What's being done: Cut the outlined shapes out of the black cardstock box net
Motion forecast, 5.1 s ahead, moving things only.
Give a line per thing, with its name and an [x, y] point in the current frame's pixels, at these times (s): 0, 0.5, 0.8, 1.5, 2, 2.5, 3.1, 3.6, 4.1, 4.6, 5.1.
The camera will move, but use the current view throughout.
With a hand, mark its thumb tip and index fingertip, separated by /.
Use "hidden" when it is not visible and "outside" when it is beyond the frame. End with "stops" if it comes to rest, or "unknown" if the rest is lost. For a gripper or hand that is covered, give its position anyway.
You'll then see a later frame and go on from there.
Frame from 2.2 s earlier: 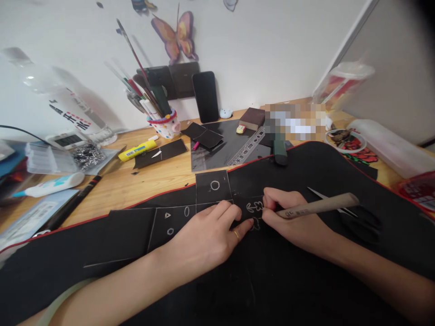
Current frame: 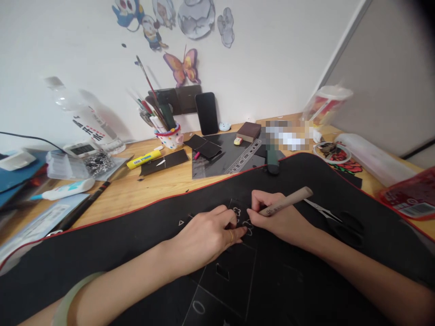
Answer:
black cardstock box net: [228, 272] [227, 272] [226, 274] [228, 274] [230, 274] [228, 270] [223, 212] [230, 173] [246, 149] [229, 154] [226, 152]
beige pen-style craft knife: [284, 203] [289, 207] [290, 206] [280, 221] [286, 217] [295, 223] [296, 212] [319, 191] [327, 205] [324, 203] [309, 215]
left hand: [239, 237]/[243, 233] [239, 238]/[245, 229] [238, 238]/[246, 230] [247, 246]/[243, 225] [247, 244]/[239, 220] [254, 235]/[237, 214] [228, 198]/[220, 204] [148, 149]/[134, 129] [218, 173]/[229, 173] [202, 169]/[187, 150] [195, 169]/[181, 153]
right hand: [251, 212]/[262, 215] [254, 213]/[261, 215] [257, 215]/[265, 216] [256, 210]/[254, 201] [252, 219]/[246, 204] [248, 211]/[248, 195] [255, 195]/[258, 183] [277, 176]/[281, 170] [267, 187]/[272, 176] [267, 188]/[267, 177] [256, 196]/[263, 189]

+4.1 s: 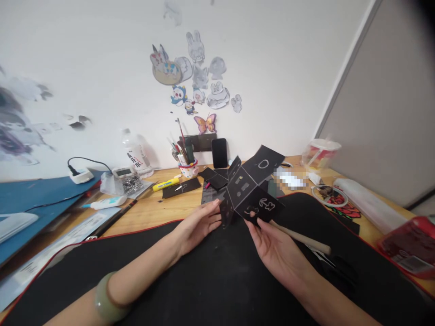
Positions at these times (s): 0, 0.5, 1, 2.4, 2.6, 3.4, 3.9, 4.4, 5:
black cardstock box net: [242, 187] [229, 189] [227, 187] [222, 233] [222, 232] [227, 205] [223, 210] stops
beige pen-style craft knife: [302, 239] [299, 236] [288, 246] [280, 249] [279, 249] [274, 225] [272, 240] [282, 228] [261, 215]
left hand: [220, 203]/[229, 203] [209, 198]/[200, 183] [204, 197]/[196, 185] [197, 202]/[199, 212] [198, 202]/[198, 211] unknown
right hand: [257, 218]/[262, 210] [257, 219]/[258, 210] [248, 225]/[254, 220] [268, 217]/[265, 222] [267, 218]/[264, 223] [250, 216]/[255, 220] [245, 228]/[252, 236] [247, 226]/[251, 229] [238, 222]/[246, 225]

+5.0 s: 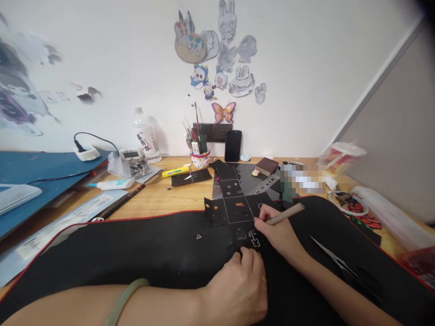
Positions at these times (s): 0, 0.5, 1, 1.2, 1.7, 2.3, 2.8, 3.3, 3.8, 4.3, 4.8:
beige pen-style craft knife: [283, 216] [286, 218] [287, 220] [286, 221] [288, 225] [293, 232] [292, 234] [294, 235] [294, 235] [291, 230] [287, 230]
left hand: [262, 284]/[262, 260] [257, 270]/[262, 255] [256, 272]/[260, 256] [255, 270]/[261, 255] [256, 273]/[262, 256] [258, 275]/[263, 258] [260, 275]/[263, 259] [260, 275]/[262, 257] [260, 277]/[263, 259] [261, 279]/[264, 260] [260, 276]/[259, 271]
right hand: [256, 220]/[266, 224] [256, 220]/[266, 225] [256, 219]/[266, 226] [256, 220]/[265, 227] [257, 222]/[265, 228] [260, 227]/[267, 229] [260, 227]/[268, 231] [259, 228]/[268, 232] stops

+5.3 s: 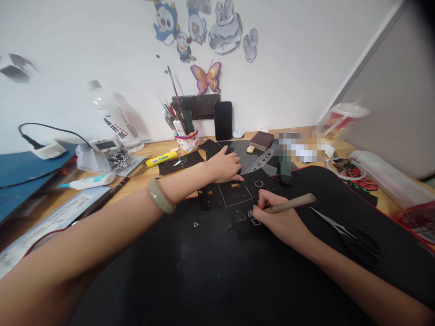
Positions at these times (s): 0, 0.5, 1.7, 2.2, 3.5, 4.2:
black cardstock box net: [235, 192] [219, 205] [227, 236] stops
beige pen-style craft knife: [287, 206] [280, 196] [281, 193] [282, 195] [280, 192] [290, 201]
left hand: [245, 180]/[239, 170] [215, 184]/[207, 183] [243, 250]/[250, 239] [243, 251]/[248, 240] stops

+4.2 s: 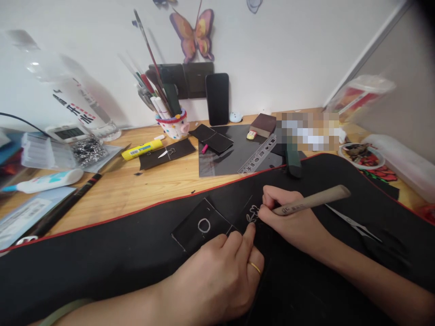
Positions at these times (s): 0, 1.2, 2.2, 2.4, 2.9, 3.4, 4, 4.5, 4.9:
black cardstock box net: [226, 243] [239, 272] [314, 267] [307, 253] [305, 252] [304, 255] [303, 254] [304, 259] [302, 262]
beige pen-style craft knife: [308, 202] [276, 179] [281, 188] [290, 188] [294, 191] [300, 193] [307, 197] [306, 201] [318, 212]
left hand: [247, 265]/[251, 251] [223, 219]/[219, 218] [267, 261]/[274, 248] [244, 237]/[253, 225] [243, 236]/[252, 225] [245, 235]/[252, 223] [243, 236]/[251, 224] [243, 239]/[252, 226] [238, 238]/[253, 227]
right hand: [263, 209]/[277, 212] [257, 206]/[270, 207] [257, 215]/[271, 212] [257, 211]/[271, 211] [259, 210]/[273, 209] [261, 208]/[276, 210] [265, 209]/[278, 213] [266, 210]/[279, 215] [270, 212]/[282, 221]

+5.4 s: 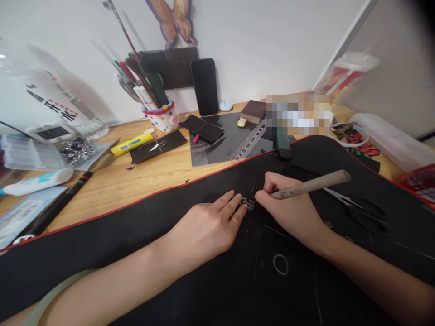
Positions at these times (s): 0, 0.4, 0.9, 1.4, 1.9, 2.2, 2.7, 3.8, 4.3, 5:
black cardstock box net: [290, 232] [289, 231] [289, 232] [290, 224] [282, 208] [253, 198] [234, 188] stops
beige pen-style craft knife: [307, 187] [308, 184] [305, 181] [285, 173] [263, 168] [243, 183] [254, 186] [267, 194] [271, 197] [267, 191]
black-handled scissors: [358, 206] [358, 206] [358, 206] [358, 206] [358, 206] [311, 162] [244, 142] [241, 141] stops
left hand: [232, 218]/[245, 207] [233, 218]/[245, 206] [231, 211]/[245, 205] [250, 184]/[251, 182] [235, 187]/[233, 190] [214, 205]/[207, 208] [219, 230]/[217, 208] [227, 252]/[236, 205] unknown
right hand: [263, 193]/[275, 197] [263, 193]/[277, 198] [262, 193]/[277, 198] [259, 194]/[270, 197] [245, 197]/[254, 195] [228, 212]/[238, 209] [228, 215]/[239, 212] [235, 211]/[244, 213] stops

